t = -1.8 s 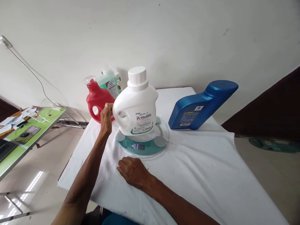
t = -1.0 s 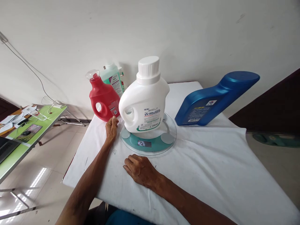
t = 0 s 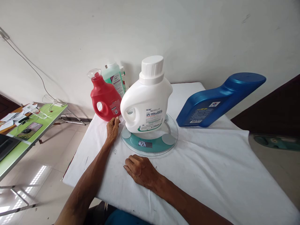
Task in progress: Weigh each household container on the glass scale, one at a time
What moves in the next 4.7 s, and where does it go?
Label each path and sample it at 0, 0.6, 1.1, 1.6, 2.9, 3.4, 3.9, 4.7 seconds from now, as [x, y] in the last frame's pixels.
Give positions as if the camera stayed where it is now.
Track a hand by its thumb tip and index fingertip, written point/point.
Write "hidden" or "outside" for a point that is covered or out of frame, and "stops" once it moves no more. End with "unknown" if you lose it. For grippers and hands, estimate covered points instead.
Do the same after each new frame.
white detergent bottle: [148, 102] [148, 102] [148, 102] [148, 101] [137, 76] stops
blue plastic bottle: [214, 104] [214, 104] [214, 104] [214, 104] [214, 104] [214, 104] [220, 103] [161, 89]
left hand: [117, 117]/[119, 124] [118, 118]/[119, 124] [119, 118]/[119, 124] [122, 108]/[126, 108] [139, 68]/[133, 73] [143, 75]/[128, 71] [217, 112]/[202, 100] [167, 96]/[156, 91]

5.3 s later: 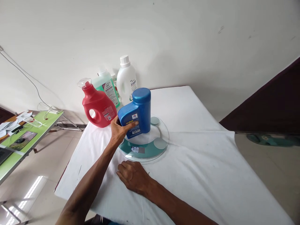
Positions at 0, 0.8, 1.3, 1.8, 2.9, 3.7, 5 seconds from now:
left hand: [137, 123]/[129, 118] [108, 119]/[116, 121] [107, 119]/[116, 121] [108, 119]/[117, 121] [109, 119]/[118, 121] [110, 119]/[118, 121] [136, 117]/[128, 115]
right hand: [119, 171]/[122, 175] [120, 170]/[123, 176] [121, 170]/[124, 176] [121, 170]/[124, 176] [120, 170]/[123, 176] [121, 170]/[124, 176] [120, 174]/[123, 181]

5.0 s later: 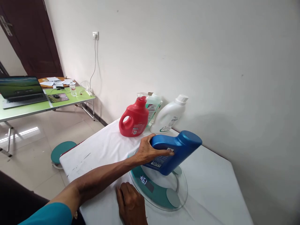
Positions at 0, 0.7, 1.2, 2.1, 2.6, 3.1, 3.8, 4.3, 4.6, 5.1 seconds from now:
blue plastic bottle: [171, 152] [122, 133] [125, 132] [125, 132] [125, 132] [125, 132] [125, 132] [125, 132] [125, 132] [125, 130]
red detergent bottle with clear cap: [135, 118] [135, 118] [135, 118] [118, 94] [170, 62] [177, 141] [173, 145] stops
left hand: [175, 153]/[164, 144] [123, 134]/[116, 130] [120, 114]/[119, 115] [117, 97]/[107, 102] [151, 49]/[131, 82] [180, 143]/[156, 144] [175, 147]/[155, 146] [141, 156]/[144, 144] [130, 147]/[130, 146] [126, 136]/[117, 125]
right hand: [122, 188]/[120, 196] [121, 185]/[121, 197] [122, 185]/[121, 195] [122, 182]/[121, 192] [120, 184]/[119, 190] [117, 183]/[118, 185] [119, 182]/[119, 187] [119, 181]/[120, 188] stops

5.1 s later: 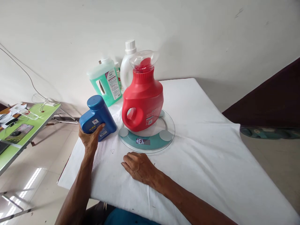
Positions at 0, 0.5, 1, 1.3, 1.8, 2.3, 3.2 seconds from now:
blue plastic bottle: [97, 119] [94, 103] [97, 101] stops
left hand: [103, 124]/[90, 121] [98, 106]/[86, 106] [101, 105]/[89, 104] [100, 114]/[84, 108] [108, 117]/[106, 113] [118, 123]/[118, 127] [120, 128]/[122, 128]

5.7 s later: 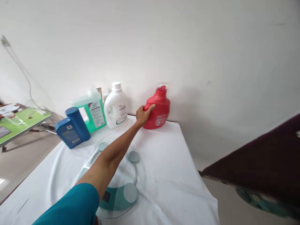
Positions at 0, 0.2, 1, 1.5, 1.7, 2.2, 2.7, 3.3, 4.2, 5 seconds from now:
blue plastic bottle: [73, 129] [73, 129] [73, 126] [71, 128] [89, 136] [108, 144] stops
left hand: [154, 105]/[147, 111] [145, 120]/[138, 116] [76, 136]/[72, 132] [75, 138]/[74, 132] [89, 150]/[89, 141] [105, 158]/[104, 147] [71, 142]/[82, 140] [77, 143]/[81, 150] [79, 144]/[82, 151] [82, 146]/[81, 152]

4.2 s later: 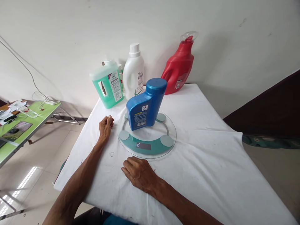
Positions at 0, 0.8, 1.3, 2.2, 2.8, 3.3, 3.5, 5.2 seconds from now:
blue plastic bottle: [146, 106] [146, 106] [146, 106] [146, 106] [146, 106] [145, 106] [145, 106] [185, 75]
left hand: [111, 115]/[114, 122] [114, 117]/[114, 123] [114, 117]/[114, 123] [115, 118]/[115, 124] [120, 116]/[114, 111] [147, 114]/[136, 107] [147, 113]/[137, 108] [147, 88]/[138, 82]

